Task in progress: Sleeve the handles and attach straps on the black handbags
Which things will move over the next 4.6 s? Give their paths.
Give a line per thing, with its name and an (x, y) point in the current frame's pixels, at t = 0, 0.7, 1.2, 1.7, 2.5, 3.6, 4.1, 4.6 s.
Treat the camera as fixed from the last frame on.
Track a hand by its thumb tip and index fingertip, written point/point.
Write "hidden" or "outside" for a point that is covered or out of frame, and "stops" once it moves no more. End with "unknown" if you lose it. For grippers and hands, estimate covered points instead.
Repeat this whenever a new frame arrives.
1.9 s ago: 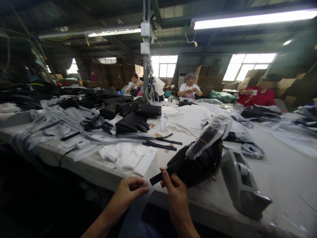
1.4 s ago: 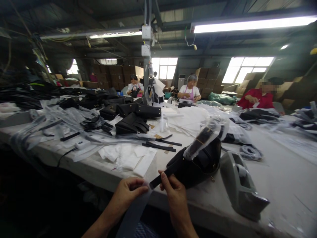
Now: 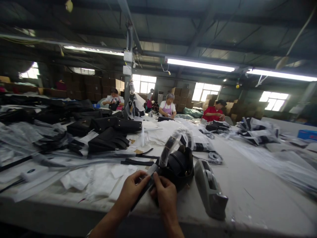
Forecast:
black handbag with wrapped handle: (176, 168) (178, 168) (179, 169) (176, 176) (175, 174) (176, 173) stops
translucent plastic sleeve: (144, 186) (150, 182) (144, 197) (157, 182) (157, 182) (160, 192) stops
piece of clear tape: hidden hidden hidden hidden (224, 199) (164, 186) (164, 191) (163, 189)
left hand: (150, 177)/(150, 180) (146, 194)/(155, 187) (149, 183)/(150, 186) (158, 184)/(154, 186) (158, 185)/(153, 185) (161, 194)/(159, 191) (160, 187)/(158, 202) (161, 190)/(160, 206)
right hand: (155, 173)/(152, 186) (155, 175)/(154, 191) (157, 176)/(154, 192) (213, 190)/(208, 189) (228, 198)/(225, 198) (165, 185)/(164, 200) (167, 193)/(163, 199) (162, 190)/(159, 193)

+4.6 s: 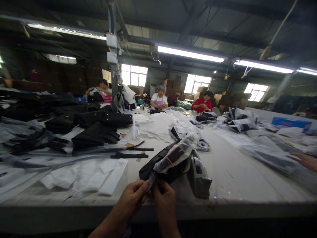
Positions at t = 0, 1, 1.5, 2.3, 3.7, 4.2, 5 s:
black handbag with wrapped handle: (166, 163) (165, 163) (162, 169) (145, 157) (163, 164) stops
translucent plastic sleeve: hidden hidden hidden (103, 177) (115, 175) (123, 180) (118, 218)
left hand: (150, 180)/(149, 195) (148, 180)/(146, 195) (149, 176)/(150, 184) (127, 174)/(124, 161) (114, 172)/(114, 168) (125, 172)/(125, 179) (133, 190)/(129, 197)
right hand: (151, 180)/(149, 183) (155, 176)/(139, 179) (196, 136)/(183, 138) (159, 103)/(159, 102) (148, 181)/(142, 186) (147, 183)/(141, 182) (150, 183)/(144, 184)

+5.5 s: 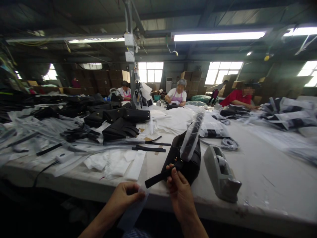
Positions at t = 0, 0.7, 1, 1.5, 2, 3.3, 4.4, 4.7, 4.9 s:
translucent plastic sleeve: (133, 211) (140, 210) (163, 193) (167, 183) (169, 174) (166, 180) (170, 173) stops
piece of clear tape: hidden hidden hidden hidden hidden hidden (236, 183) (229, 191) (194, 190)
left hand: (146, 192)/(143, 196) (156, 185)/(156, 192) (172, 173)/(174, 177) (171, 166)/(172, 166) (171, 173)/(171, 171) (171, 172)/(171, 175) (172, 175)/(169, 174) stops
right hand: (173, 170)/(172, 166) (169, 172)/(164, 171) (177, 175)/(171, 180) (175, 167)/(173, 176) (174, 166)/(174, 178) (173, 168)/(173, 185) (238, 185)/(235, 186) (228, 192)/(228, 192) (197, 188)/(194, 193)

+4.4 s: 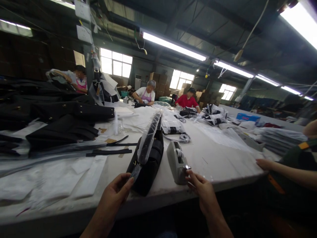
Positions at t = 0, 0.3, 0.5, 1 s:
translucent plastic sleeve: (134, 176) (134, 175) (134, 177) (128, 182)
piece of clear tape: (187, 169) (183, 176) (156, 186) (133, 175)
right hand: (189, 171)/(187, 171) (183, 178)/(183, 178) (159, 184)/(156, 189) (135, 172)/(137, 185)

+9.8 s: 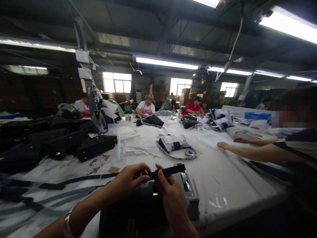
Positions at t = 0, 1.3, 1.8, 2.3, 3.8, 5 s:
black handbag with gold clasp: (136, 212) (140, 210) (139, 211) (138, 209) (135, 211) (144, 214)
black strap in plastic sleeve: (151, 175) (163, 181) (164, 183) (164, 182) (163, 180) (163, 185)
left hand: (148, 178)/(150, 176) (166, 186)/(167, 183) (167, 188)/(165, 187) (166, 188)/(166, 186) (167, 190)/(170, 177) (160, 197)/(166, 194)
right hand: (163, 171)/(158, 168) (170, 191)/(168, 183) (166, 195)/(164, 186) (166, 194)/(166, 186) (163, 195)/(162, 186) (167, 196)/(169, 197)

